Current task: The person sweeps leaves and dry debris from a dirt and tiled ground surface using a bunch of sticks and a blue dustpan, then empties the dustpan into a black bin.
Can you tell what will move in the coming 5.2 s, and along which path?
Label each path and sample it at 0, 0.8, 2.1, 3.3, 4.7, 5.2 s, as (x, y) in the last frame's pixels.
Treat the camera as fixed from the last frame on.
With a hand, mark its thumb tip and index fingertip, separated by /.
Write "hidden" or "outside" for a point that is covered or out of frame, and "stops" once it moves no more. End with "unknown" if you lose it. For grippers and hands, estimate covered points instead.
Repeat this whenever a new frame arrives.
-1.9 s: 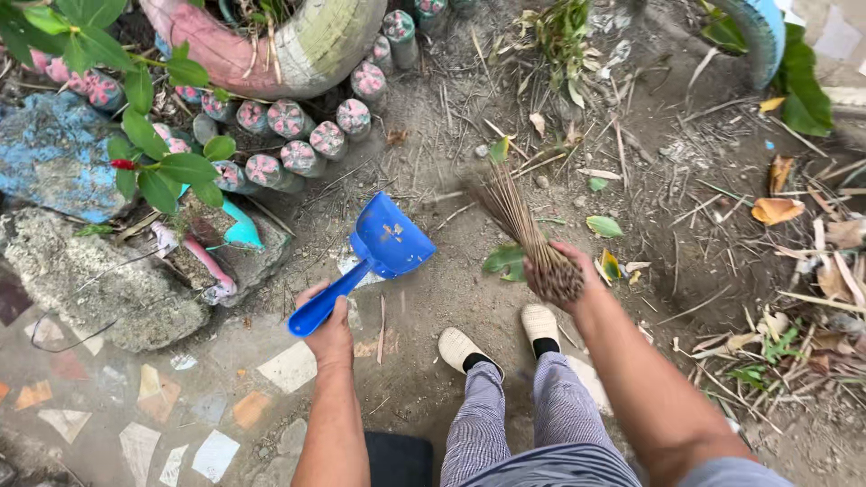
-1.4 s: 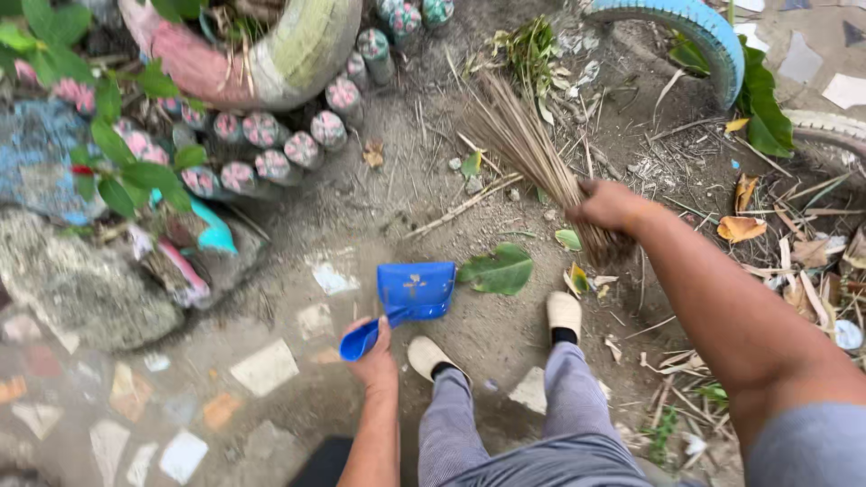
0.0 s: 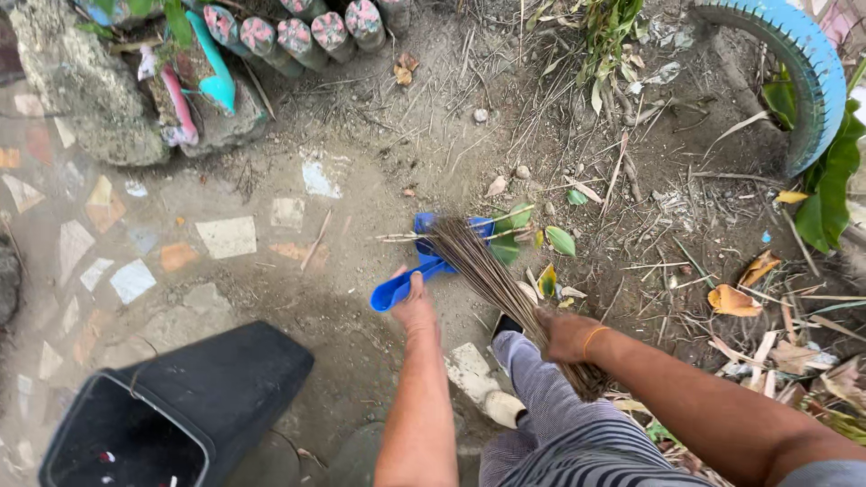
blue long-handled dustpan: (430, 257) (196, 311) outside outside (44, 306) (206, 266)
bundle of sticks broom: (507, 295) (329, 291) (227, 422) (419, 331) (334, 263) (309, 244)
long thin dry stick: (467, 227) (301, 139) (392, 168) stops
left hand: (416, 272)/(404, 265) (153, 375)/(130, 367) outside outside (49, 377)/(18, 378) (195, 312)/(173, 308)
right hand: (547, 354)/(538, 302) (424, 373)/(396, 296) (319, 453)/(306, 390) (428, 343)/(432, 347) (364, 254)/(355, 251) (325, 242)/(319, 256)

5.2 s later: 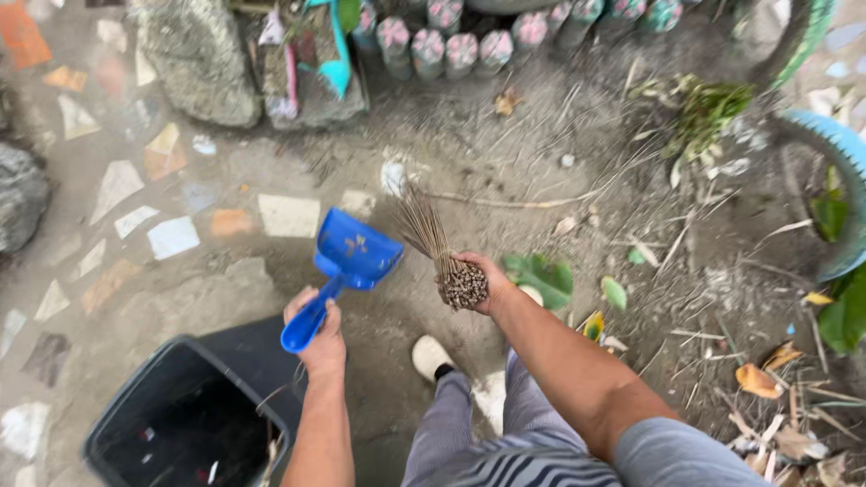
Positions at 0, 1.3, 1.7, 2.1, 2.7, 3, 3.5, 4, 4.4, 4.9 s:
blue long-handled dustpan: (352, 260) (485, 206) (469, 203) (460, 225) (465, 224) (467, 225) (476, 225) (450, 223) (379, 190) (371, 181)
bundle of sticks broom: (444, 254) (613, 173) (590, 277) (519, 288) (607, 255) (569, 302) (597, 244) (605, 219) (569, 142) (541, 272)
large green leaf: (541, 279) (541, 279) (541, 279) (538, 248) (519, 244) stops
left hand: (334, 305)/(315, 297) (477, 232)/(462, 221) (456, 230)/(444, 217) (449, 255)/(439, 242) (455, 244)/(440, 233) (461, 239)/(447, 230) (459, 245)/(442, 239) (395, 234)/(381, 234) (359, 209)/(345, 204) (348, 189)/(335, 181)
right hand: (464, 256)/(448, 267) (630, 211)/(633, 214) (622, 346)/(621, 318) (508, 316)/(505, 312) (592, 279)/(593, 285) (599, 360)/(599, 338) (598, 295)/(602, 278) (641, 265)/(636, 233) (564, 179)/(570, 182) (570, 324)/(581, 316)

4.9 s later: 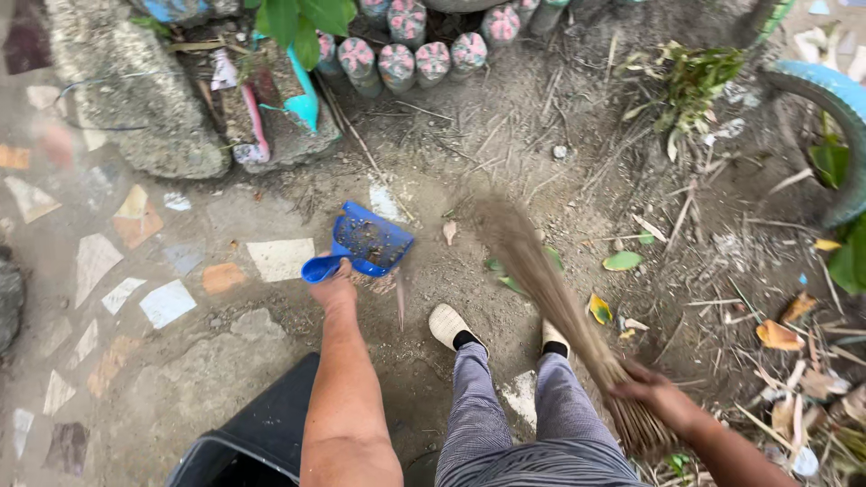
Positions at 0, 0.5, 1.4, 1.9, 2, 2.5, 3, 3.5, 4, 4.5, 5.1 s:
blue long-handled dustpan: (368, 243) (359, 243) (358, 264) (354, 276) (358, 286) (389, 323) (378, 404) outside outside outside outside
bundle of sticks broom: (568, 322) (501, 298) (466, 200) (442, 302) (457, 306) (500, 328) (505, 379) outside outside outside outside
large green leaf: (521, 271) (457, 264) (357, 232) (350, 261) (353, 271) (372, 294) (338, 340) outside outside outside outside
long thin dry stick: (359, 142) (359, 142) (359, 142) (359, 142) (358, 190) (362, 209) (320, 244) (271, 338) (207, 459) outside outside
left hand: (345, 258)/(329, 251) (347, 268)/(330, 262) (340, 276)/(325, 278) (342, 293)/(328, 290) (348, 303)/(333, 301) (382, 350)/(365, 349) (365, 459)/(340, 463) outside outside outside outside
right hand: (614, 383)/(618, 363) (503, 314)/(496, 327) (482, 230)/(485, 219) (486, 347)/(479, 309) (501, 351)/(491, 314) (574, 378)/(543, 321) (617, 445)/(572, 368) outside/(505, 485) outside outside outside

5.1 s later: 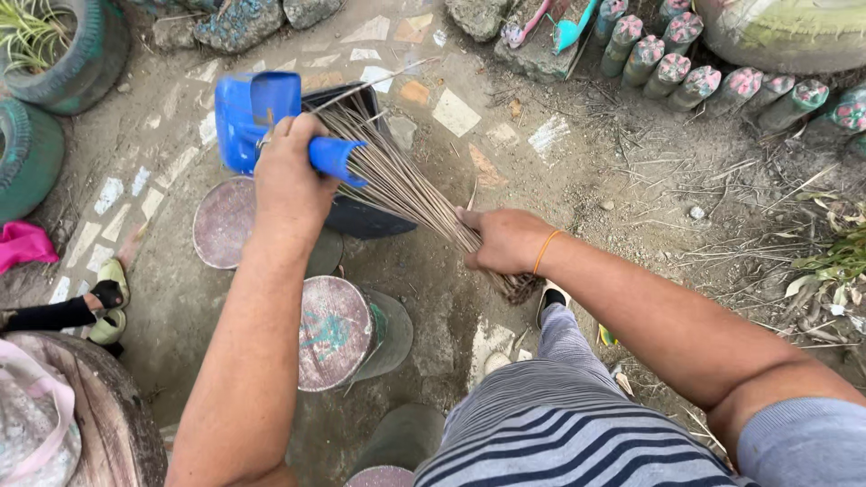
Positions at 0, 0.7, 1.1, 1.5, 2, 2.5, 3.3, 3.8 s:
blue long-handled dustpan: (264, 124) (310, 26) (401, 19) (400, 73) (358, 2) outside (445, 104) (562, 143)
bundle of sticks broom: (426, 200) (601, 136) (510, 272) (531, 240) (536, 202) (436, 144) (559, 118) (590, 242)
large green leaf: (329, 130) (376, 153) hidden hidden hidden hidden hidden hidden
left hand: (330, 160)/(318, 132) (262, 33)/outside (365, 54)/(342, 34) (355, 128)/(336, 117) (313, 35)/(289, 23) outside (376, 90)/(367, 75) (496, 113)/(491, 91)
right hand: (467, 266)/(461, 210) (654, 189)/(604, 185) (521, 271)/(506, 287) (568, 251)/(559, 247) (545, 219)/(523, 242) (445, 148)/(434, 158) (579, 134)/(569, 128) (596, 263)/(582, 256)

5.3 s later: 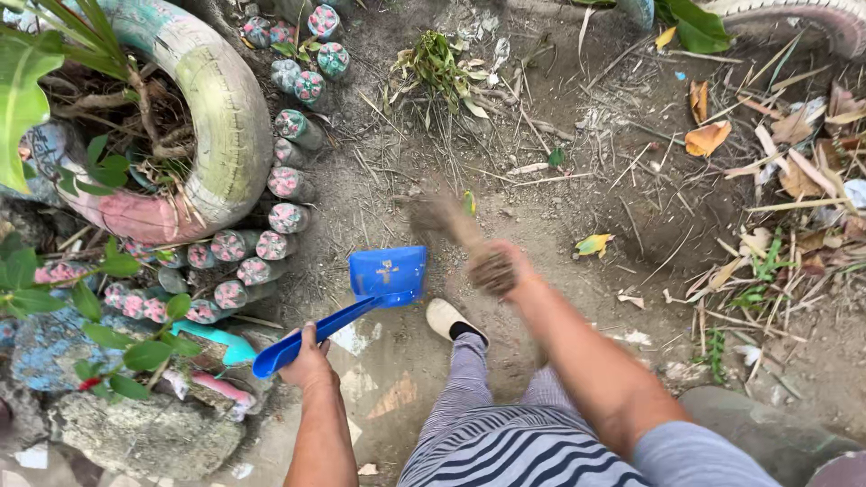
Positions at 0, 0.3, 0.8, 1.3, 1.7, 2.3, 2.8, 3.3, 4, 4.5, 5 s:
blue long-handled dustpan: (379, 284) (381, 254) (388, 228) (418, 192) (476, 145) (490, 103) (493, 61) (521, 20) (602, 33) (606, 59) (578, 82)
bundle of sticks broom: (467, 241) (582, 227) (520, 191) (615, 172) (591, 160) (621, 140) (584, 52) (647, 97) (654, 136) (709, 110) (705, 137)
curled orange-brown leaf: (698, 100) (698, 100) (698, 100) (698, 100) (698, 100) (698, 100) (698, 100) (698, 100) (681, 54) (605, 71) (605, 71)
left hand: (307, 325)/(295, 330) (326, 293)/(309, 289) (336, 258)/(319, 254) (366, 209)/(349, 204) (421, 168)/(405, 160) (431, 116)/(415, 105) (445, 60)/(432, 50) (478, 31)/(468, 18) (589, 80)/(582, 62) (586, 96)/(579, 83) (546, 123)/(545, 108)
right hand: (488, 241)/(481, 252) (593, 242)/(574, 249) (538, 217)/(521, 227) (629, 173)/(604, 183) (621, 165)/(600, 177) (635, 144)/(616, 159) (583, 99)/(593, 95) (645, 118)/(665, 110) (665, 173)/(672, 164) (694, 146)/(699, 155) (698, 165)/(706, 164)

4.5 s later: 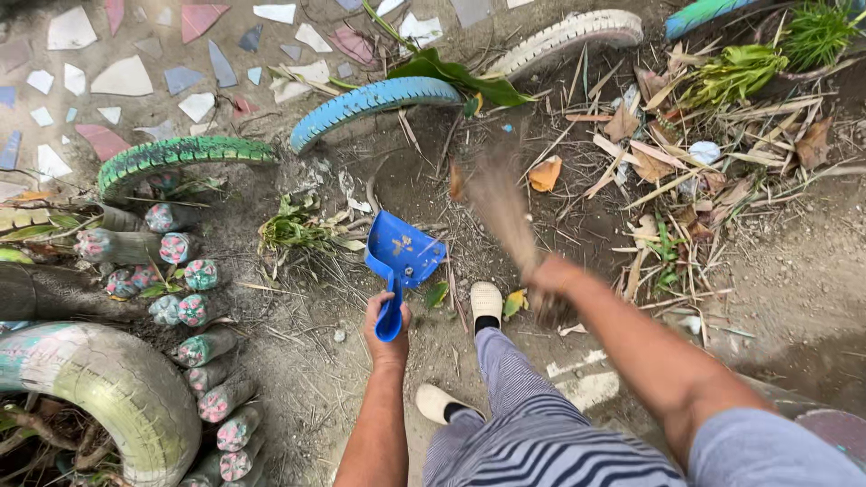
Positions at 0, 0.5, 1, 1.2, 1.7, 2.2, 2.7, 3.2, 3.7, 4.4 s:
blue long-handled dustpan: (401, 260) (385, 312) (383, 399) (386, 402) (392, 370) (399, 345) (398, 355) (378, 425) (374, 421) (366, 441)
bundle of sticks broom: (517, 237) (528, 265) (538, 389) (483, 429) (500, 256) (562, 330) (514, 379) (417, 338) (557, 402) (478, 387)
small oval green leaf: (437, 292) (437, 292) (437, 292) (420, 301) (399, 287) (429, 302) (401, 306) (374, 365) (366, 357) (363, 363)
left hand: (403, 303)/(391, 296) (380, 366)/(369, 358) (379, 437)/(366, 430) (391, 435)/(377, 426) (378, 408)/(362, 405) (409, 368)/(394, 365) (407, 384)/(392, 383) (368, 486)/outside (372, 448)/(357, 451) (371, 465)/(357, 466)
right hand: (523, 282)/(535, 274) (535, 303)/(546, 277) (538, 418)/(536, 423) (488, 463)/(498, 437) (526, 308)/(532, 277) (604, 354)/(591, 318) (562, 421)/(549, 380) (459, 381)/(455, 339) (561, 438)/(561, 431) (482, 421)/(484, 399)

